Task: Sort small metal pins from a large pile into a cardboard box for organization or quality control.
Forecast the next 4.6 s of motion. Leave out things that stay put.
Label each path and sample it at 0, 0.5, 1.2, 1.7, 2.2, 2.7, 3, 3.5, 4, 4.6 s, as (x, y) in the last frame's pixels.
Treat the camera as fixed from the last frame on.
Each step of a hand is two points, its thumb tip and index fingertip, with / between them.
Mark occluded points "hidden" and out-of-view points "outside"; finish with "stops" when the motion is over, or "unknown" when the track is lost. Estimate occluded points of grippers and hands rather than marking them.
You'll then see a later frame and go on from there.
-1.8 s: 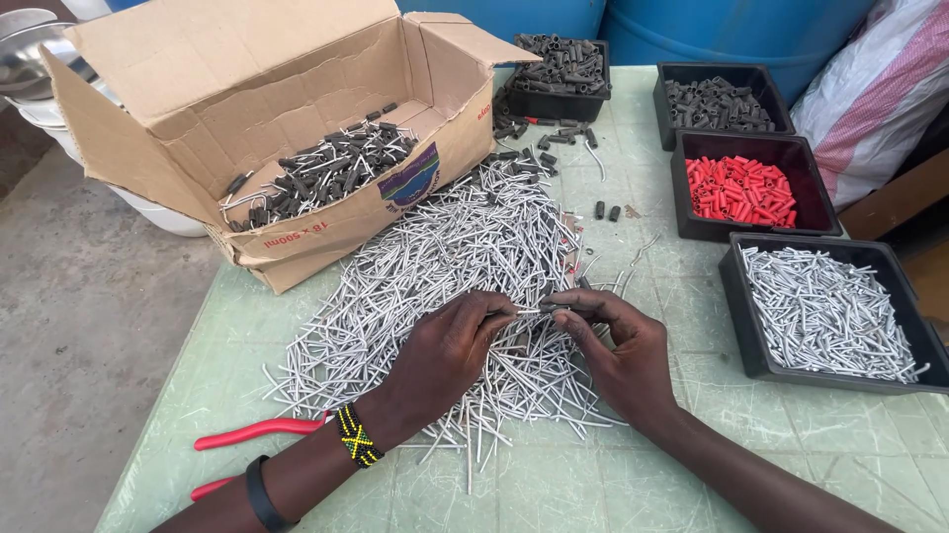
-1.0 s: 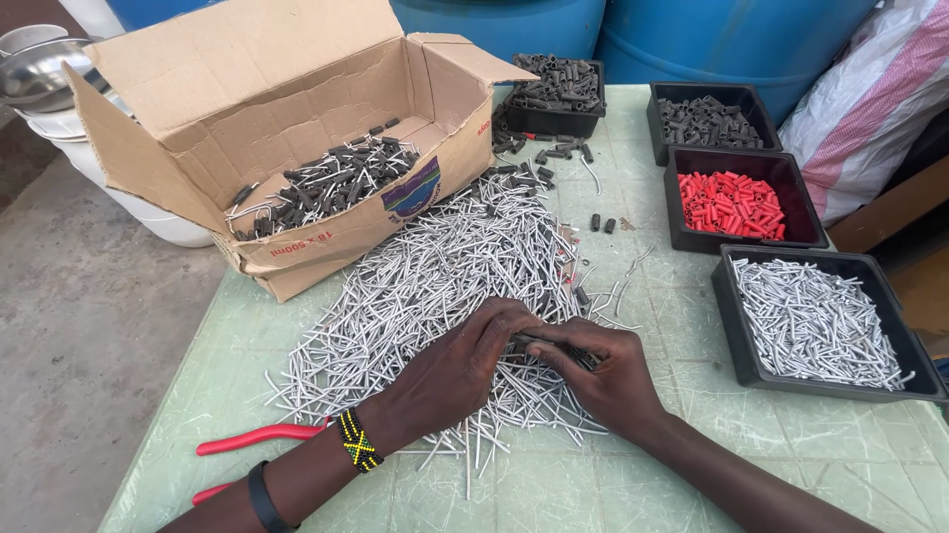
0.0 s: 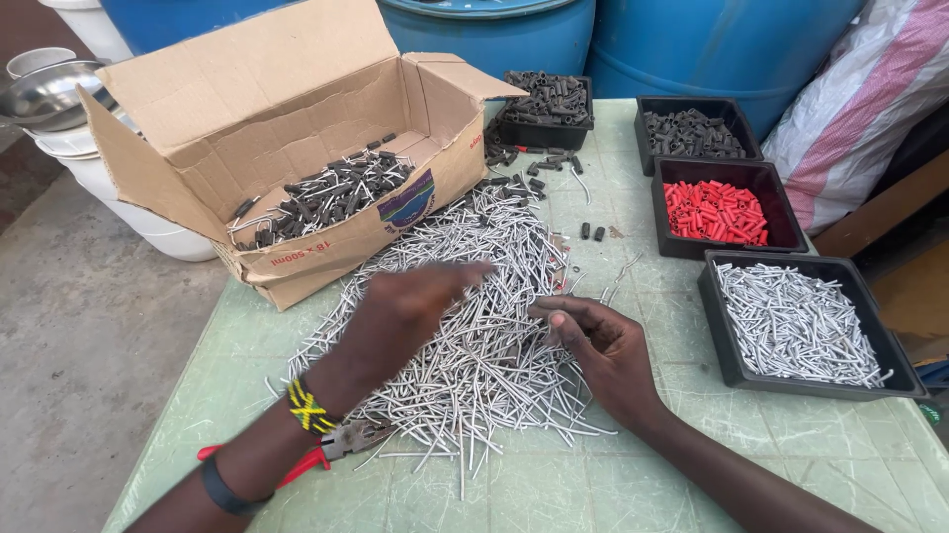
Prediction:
thin silver metal pin: hidden hidden hidden hidden (497, 303) (491, 289) (484, 287) (484, 287) (489, 290) (494, 301)
short black sleeve: (586, 231) (586, 231) (549, 271) (520, 303) (524, 303) (537, 289) (539, 290) (537, 292) (536, 294) (518, 304)
left hand: (465, 289)/(488, 274) (437, 272)/(447, 260) (479, 344)/(468, 336) (496, 356)/(484, 351) (482, 303)/(483, 292) (465, 289)/(463, 285) (461, 285)/(461, 284) (458, 285)/(458, 285) (465, 289)/(461, 287) (484, 301)/(482, 296)
right hand: (553, 318)/(539, 298) (570, 269)/(558, 247) (552, 268)/(550, 258) (526, 312)/(523, 295) (528, 309)/(524, 294) (546, 296)/(543, 283) (544, 298)/(543, 281) (545, 301)/(543, 286) (544, 300)/(538, 283) (532, 306)/(528, 292)

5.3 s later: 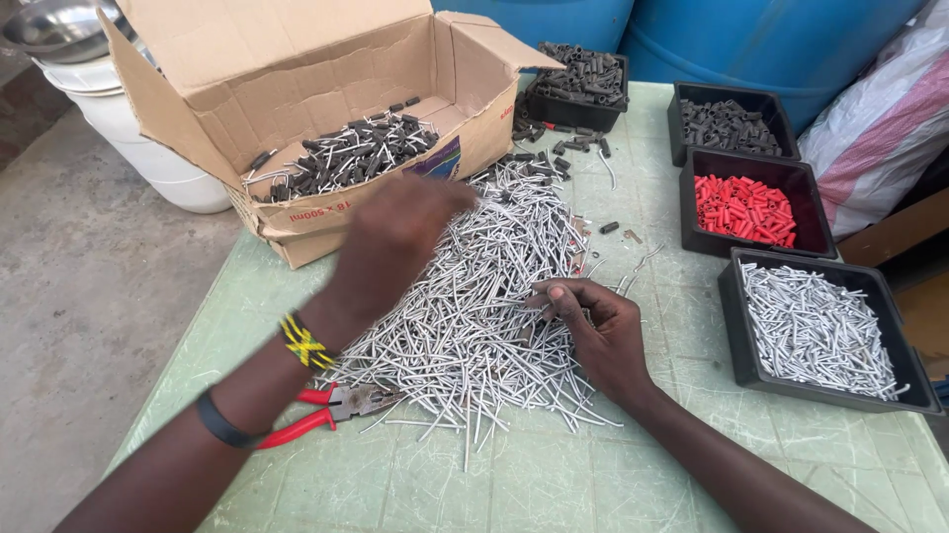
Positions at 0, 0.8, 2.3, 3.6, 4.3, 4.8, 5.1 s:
short black sleeve: (609, 227) (609, 227) hidden (516, 302) (393, 141) hidden hidden
thin silver metal pin: hidden hidden (509, 284) (496, 302) hidden hidden hidden
left hand: (459, 202)/(473, 203) (516, 309)/(516, 299) (485, 292)/(483, 284) (503, 306)/(505, 289) (417, 136)/(401, 129) (511, 192)/(519, 194) (506, 192)/(511, 197)
right hand: (553, 288)/(536, 284) (528, 308)/(519, 298) (544, 282)/(541, 263) (535, 310)/(531, 309) (565, 284)/(553, 265) (562, 288)/(549, 284) (562, 286)/(548, 283)

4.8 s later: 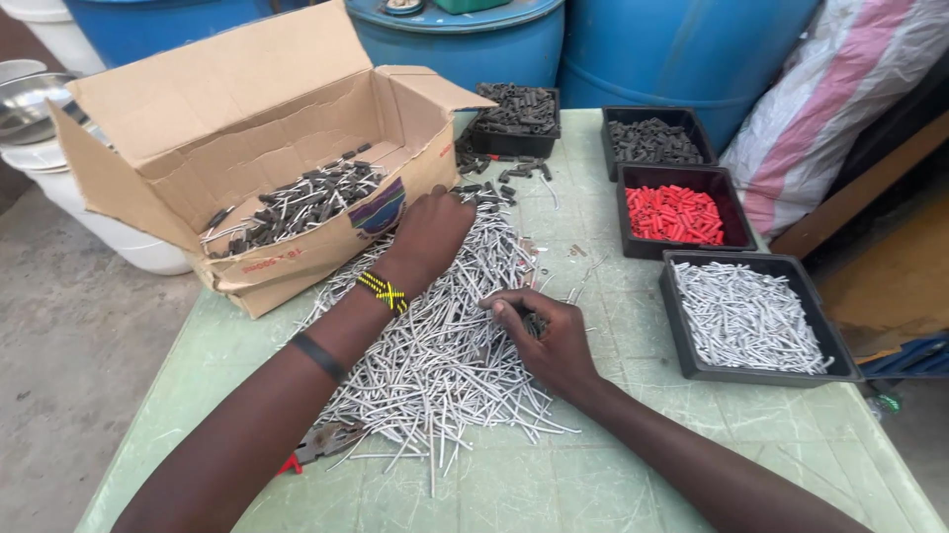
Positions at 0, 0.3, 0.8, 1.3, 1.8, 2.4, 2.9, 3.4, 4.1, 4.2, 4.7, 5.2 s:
short black sleeve: hidden hidden hidden hidden hidden hidden hidden hidden hidden hidden (427, 301) (389, 326)
left hand: (453, 221)/(461, 222) (450, 221)/(455, 225) (452, 272)/(455, 274) (424, 312)/(435, 304) (422, 311)/(424, 289) (427, 315)/(428, 296) (396, 254)/(414, 256) (476, 194)/(483, 193) (491, 220)/(498, 220) (492, 223)/(503, 216) (433, 312)/(435, 295) (397, 327)/(402, 306)
right hand: (495, 304)/(484, 301) (495, 302)/(483, 300) (481, 306)/(485, 270) (457, 326)/(455, 309) (469, 312)/(464, 306) (466, 323)/(461, 315) (473, 309)/(465, 298) (486, 311)/(478, 313) (487, 313)/(477, 319) (486, 312)/(476, 319) (466, 327)/(463, 302) (463, 319)/(459, 312)

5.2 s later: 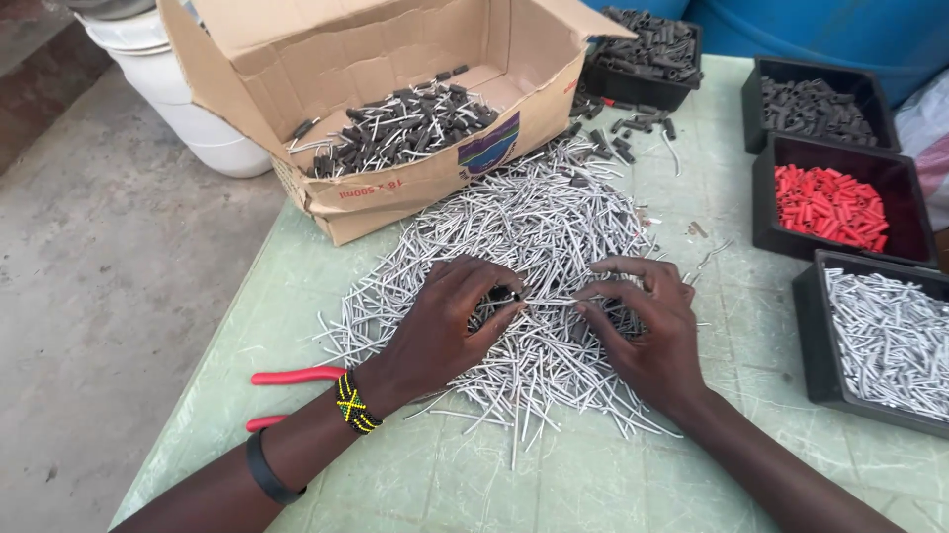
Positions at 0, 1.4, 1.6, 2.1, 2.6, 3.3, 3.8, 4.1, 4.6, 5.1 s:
thin silver metal pin: (553, 302) (543, 318) (540, 324) (477, 43) hidden hidden hidden hidden hidden hidden
short black sleeve: (507, 298) (554, 321) (553, 327) (452, 49) hidden hidden hidden hidden hidden hidden
thin silver metal pin: hidden hidden hidden hidden hidden (567, 322) (585, 335) (571, 315) hidden hidden
left hand: (516, 300)/(525, 278) (538, 323)/(546, 312) (536, 324)/(544, 315) (441, 56)/(434, 49) (506, 302)/(499, 286) (551, 328)/(554, 314) (557, 351)/(552, 334) (541, 316)/(548, 304) (495, 181)/(504, 170) (509, 169)/(508, 121)
right hand: (584, 301)/(582, 293) (575, 324)/(567, 306) (569, 328)/(561, 310) (640, 278)/(628, 259) (606, 317)/(601, 304) (588, 321)/(571, 314) (576, 347)/(573, 341) (589, 326)/(570, 300) (602, 303)/(586, 277) (581, 324)/(569, 302)

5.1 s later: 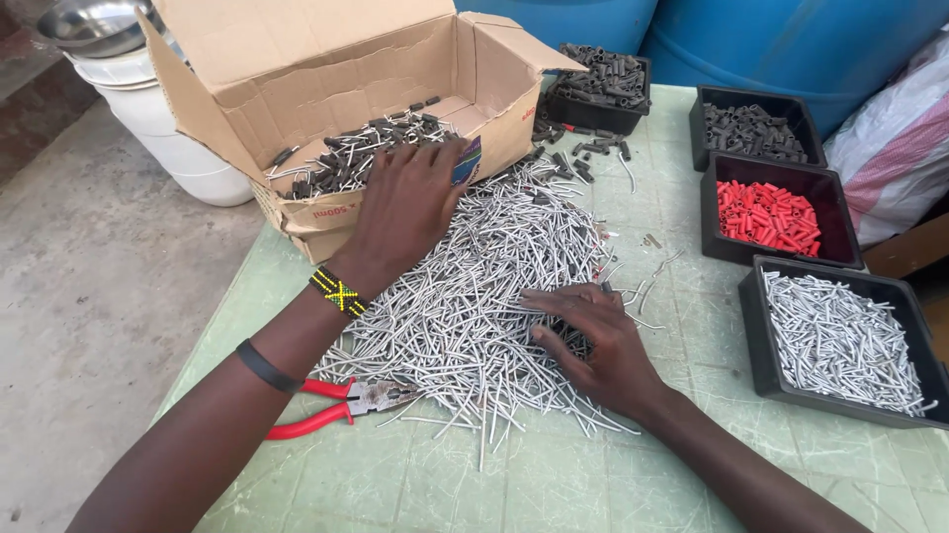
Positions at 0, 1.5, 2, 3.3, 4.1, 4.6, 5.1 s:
left hand: (465, 188)/(462, 145) (493, 248)/(480, 227) (482, 265)/(491, 226) (475, 271)/(492, 232) (467, 261)/(486, 224) (476, 247)/(475, 239) (482, 232)/(475, 229)
right hand: (532, 326)/(521, 305) (515, 252)/(520, 222) (530, 257)/(530, 237) (499, 406)/(501, 402) (563, 176)/(567, 164) (545, 241)/(541, 223) (535, 253)/(537, 239)

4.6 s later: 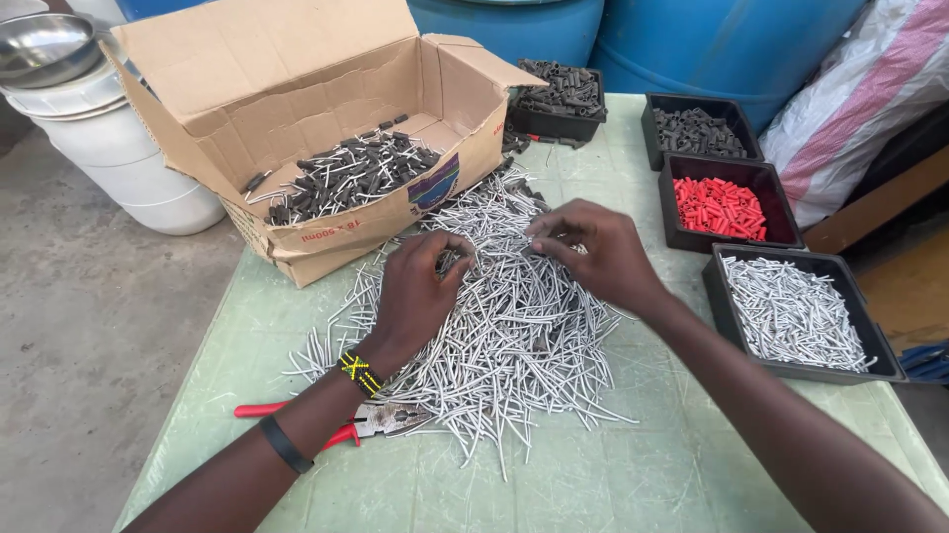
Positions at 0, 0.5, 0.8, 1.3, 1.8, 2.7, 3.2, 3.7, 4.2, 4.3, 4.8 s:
short black sleeve: hidden (532, 250) (539, 242) (520, 256) (511, 269) hidden hidden hidden hidden hidden hidden
left hand: (471, 256)/(469, 249) (477, 241)/(471, 239) (471, 241)/(465, 240) (489, 254)/(482, 251) (506, 276)/(504, 258) (516, 256)/(513, 222) (514, 287)/(518, 244) (515, 275)/(516, 248) (503, 267)/(509, 251) (502, 262)/(509, 252) (499, 260)/(496, 250)
right hand: (536, 246)/(531, 229) (530, 258)/(531, 245) (550, 246)/(543, 235) (534, 256)/(528, 243) (529, 268)/(522, 258) (535, 265)/(523, 232) (529, 275)/(514, 253) (530, 272)/(513, 254) (547, 253)/(529, 248) (553, 242)/(544, 238) (550, 248)/(554, 239)

